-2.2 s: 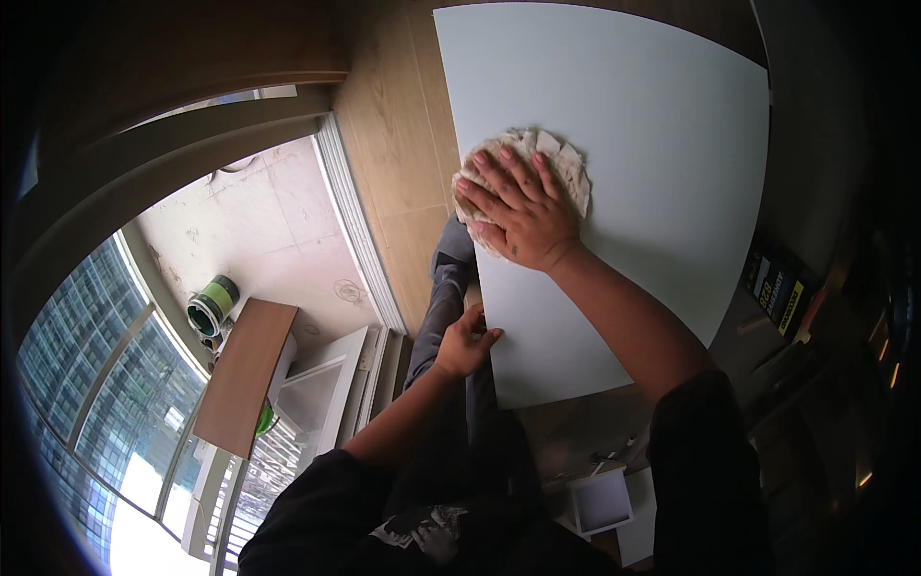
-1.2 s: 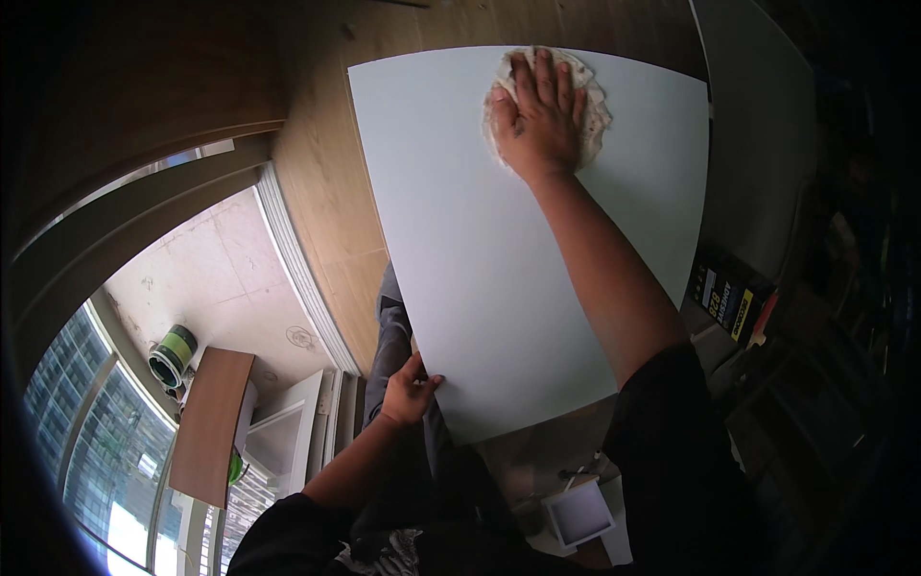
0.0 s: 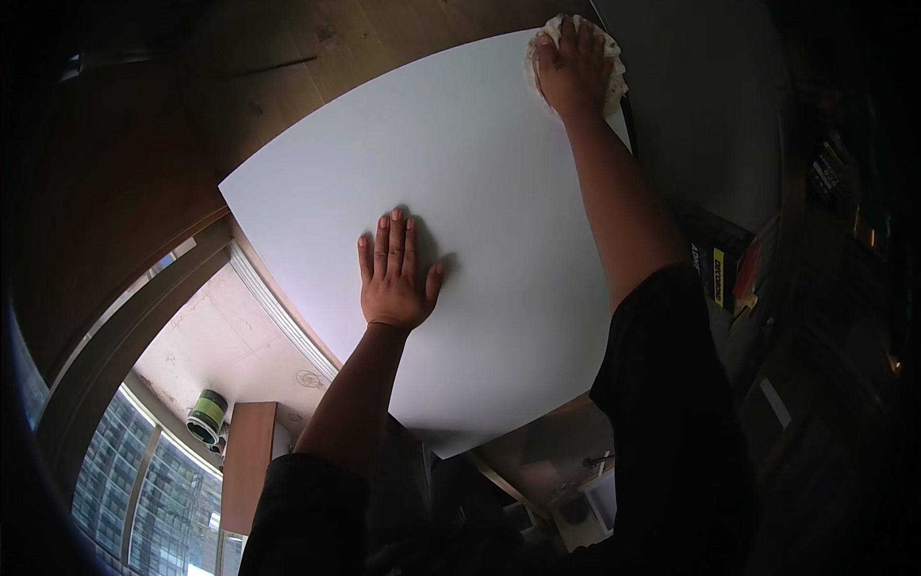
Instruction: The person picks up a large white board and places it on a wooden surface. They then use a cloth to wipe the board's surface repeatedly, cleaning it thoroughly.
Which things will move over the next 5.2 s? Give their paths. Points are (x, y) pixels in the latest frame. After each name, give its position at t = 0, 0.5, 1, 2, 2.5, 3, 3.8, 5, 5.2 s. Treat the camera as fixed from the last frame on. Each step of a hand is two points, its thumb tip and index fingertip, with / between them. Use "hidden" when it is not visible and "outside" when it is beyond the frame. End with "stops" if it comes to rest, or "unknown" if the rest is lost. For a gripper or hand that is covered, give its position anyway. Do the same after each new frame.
cream cloth pad: (576, 72) (619, 265) (603, 339) (569, 370) (570, 381) (509, 415) (402, 383) (595, 342) (495, 375)
left hand: (435, 264)/(406, 219) (420, 259)/(389, 212) (422, 251)/(385, 204) (417, 246)/(380, 194) (416, 243)/(381, 194) (424, 243)/(382, 192) (432, 239)/(388, 187) unknown
right hand: (540, 42)/(567, 20) (599, 246)/(623, 227) (594, 314)/(617, 302) (542, 361)/(563, 340) (569, 360)/(591, 355) (505, 397)/(528, 393) (380, 359)/(414, 350) (593, 314)/(618, 315) (480, 351)/(514, 344)

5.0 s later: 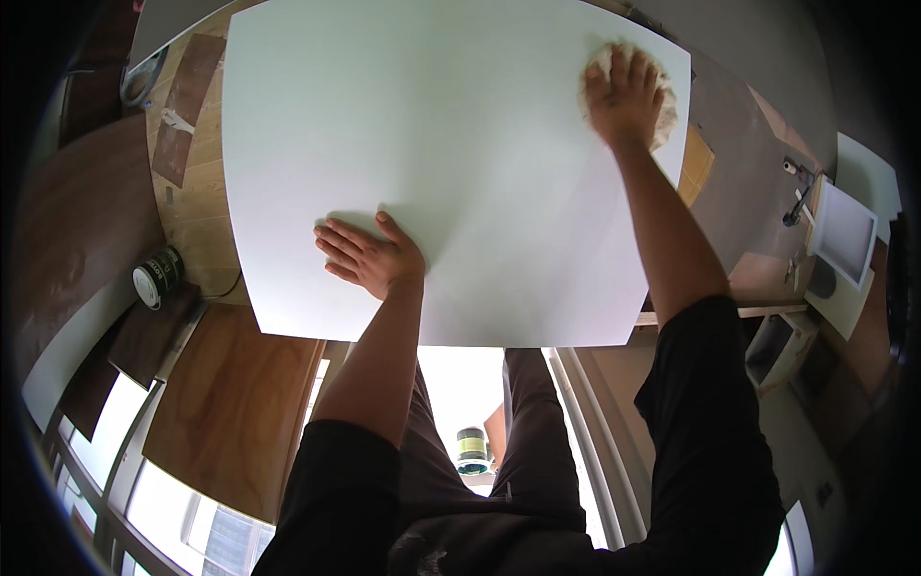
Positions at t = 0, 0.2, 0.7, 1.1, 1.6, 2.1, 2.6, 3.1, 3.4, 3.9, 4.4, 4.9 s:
cream cloth pad: (627, 98) (568, 229) (644, 176) (661, 96) (496, 47) (291, 57) (656, 188) (369, 112) (303, 101) (298, 110) (317, 304) (300, 304)
right hand: (586, 79)/(613, 52) (530, 223)/(552, 185) (618, 154)/(647, 131) (636, 67)/(661, 52) unknown

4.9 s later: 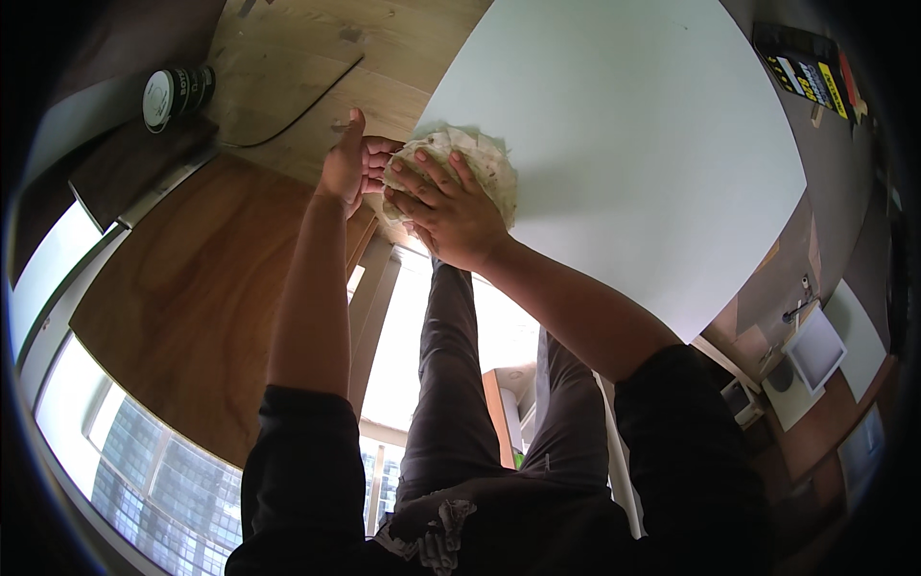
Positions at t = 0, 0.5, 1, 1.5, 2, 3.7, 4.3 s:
cream cloth pad: (450, 184) (550, 217) (702, 310) (679, 328) (711, 283) (684, 30) (746, 193)
left hand: (354, 111)/(401, 149) (344, 111)/(384, 136) (526, 98)/(515, 46) unknown
right hand: (411, 223)/(391, 193) (503, 234)/(507, 195) (705, 287)/(722, 283) (678, 308)/(698, 308) (716, 257)/(733, 260) outside (737, 150)/(755, 157)

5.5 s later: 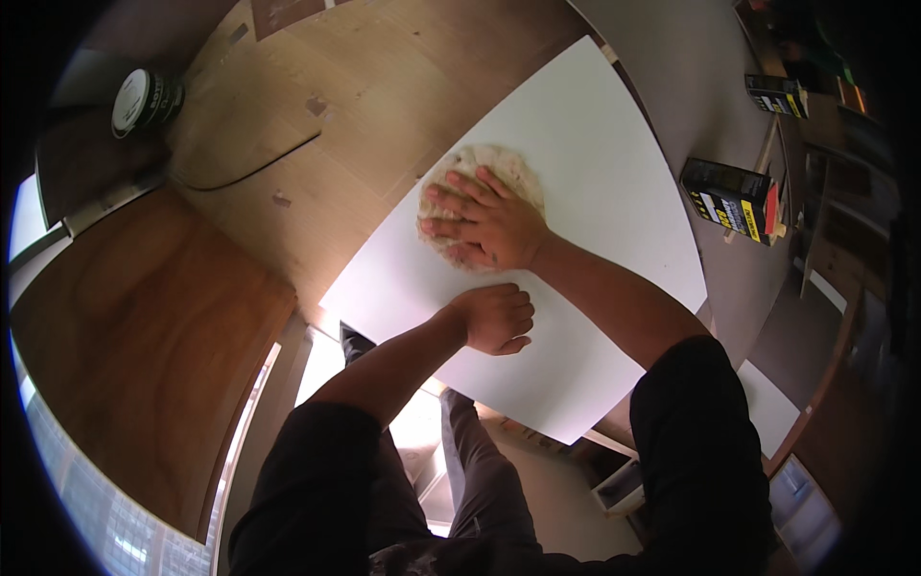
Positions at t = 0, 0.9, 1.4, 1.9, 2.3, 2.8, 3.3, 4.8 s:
cream cloth pad: (482, 206) (678, 304) (551, 406) (607, 175) (549, 271) (569, 306) (610, 239) (647, 201)
left hand: (526, 335)/(513, 323) (507, 292)/(521, 243) (511, 291)/(523, 242) (527, 287)/(520, 237) (525, 271)/(514, 217) (542, 224)/(525, 178) (537, 233)/(513, 189) (524, 236)/(502, 187)
right hand: (453, 239)/(431, 209) (675, 280)/(689, 271) (520, 399)/(537, 377) (579, 148)/(599, 122) (511, 265)/(531, 231) (535, 303)/(553, 273) (579, 227)/(598, 200) (627, 178)/(644, 160)

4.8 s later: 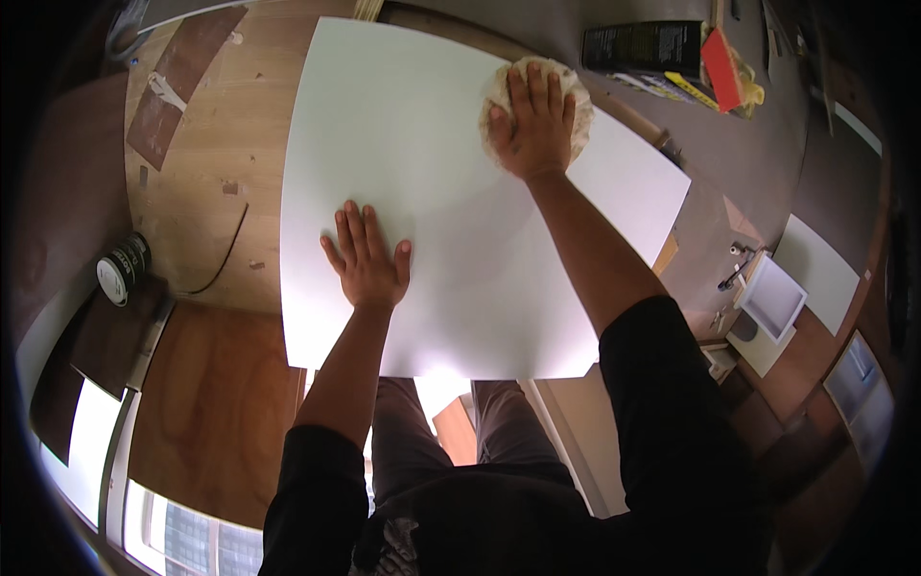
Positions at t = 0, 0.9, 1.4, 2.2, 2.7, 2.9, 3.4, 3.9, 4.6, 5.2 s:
cream cloth pad: (537, 115) (498, 332) (596, 287) (633, 228) (653, 191) (654, 197) (586, 327) (564, 316) (574, 122) (641, 224)
left hand: (403, 235)/(362, 203) (389, 206)/(349, 175) (470, 186)/(435, 148) (465, 199)/(428, 161) (477, 197)/(434, 157) (480, 193)/(438, 153) (475, 182)/(439, 142) (476, 185)/(439, 146) (479, 196)/(447, 159) (473, 193)/(436, 155)
right hand: (495, 105)/(512, 67) (465, 338)/(476, 309) (576, 274)/(601, 255) unknown

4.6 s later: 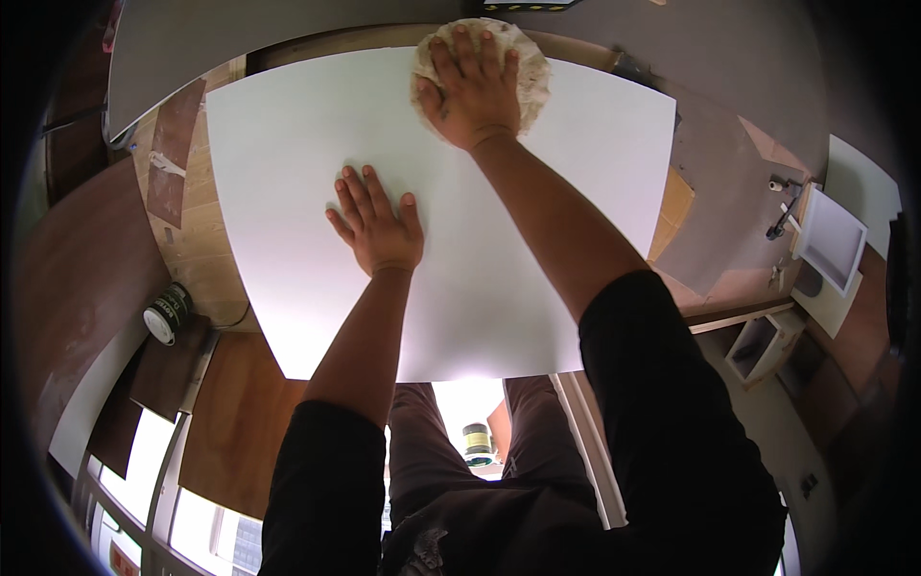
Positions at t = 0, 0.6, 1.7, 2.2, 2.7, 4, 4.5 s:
cream cloth pad: (482, 81) (631, 176) (469, 309) (358, 288) (288, 160) (304, 322) (259, 189)
left hand: (407, 193)/(363, 167) (397, 192)/(348, 168) (499, 323)/(493, 284) (406, 286)/(344, 249) (334, 143)/(271, 115) (334, 308)/(281, 295) (297, 167)/(244, 140)
right hand: (429, 84)/(442, 42) (596, 165)/(619, 134) (608, 271)/(617, 236) (492, 194)/(521, 155) (482, 205)/(512, 165) (478, 196)/(510, 155) (466, 193)/(499, 151)

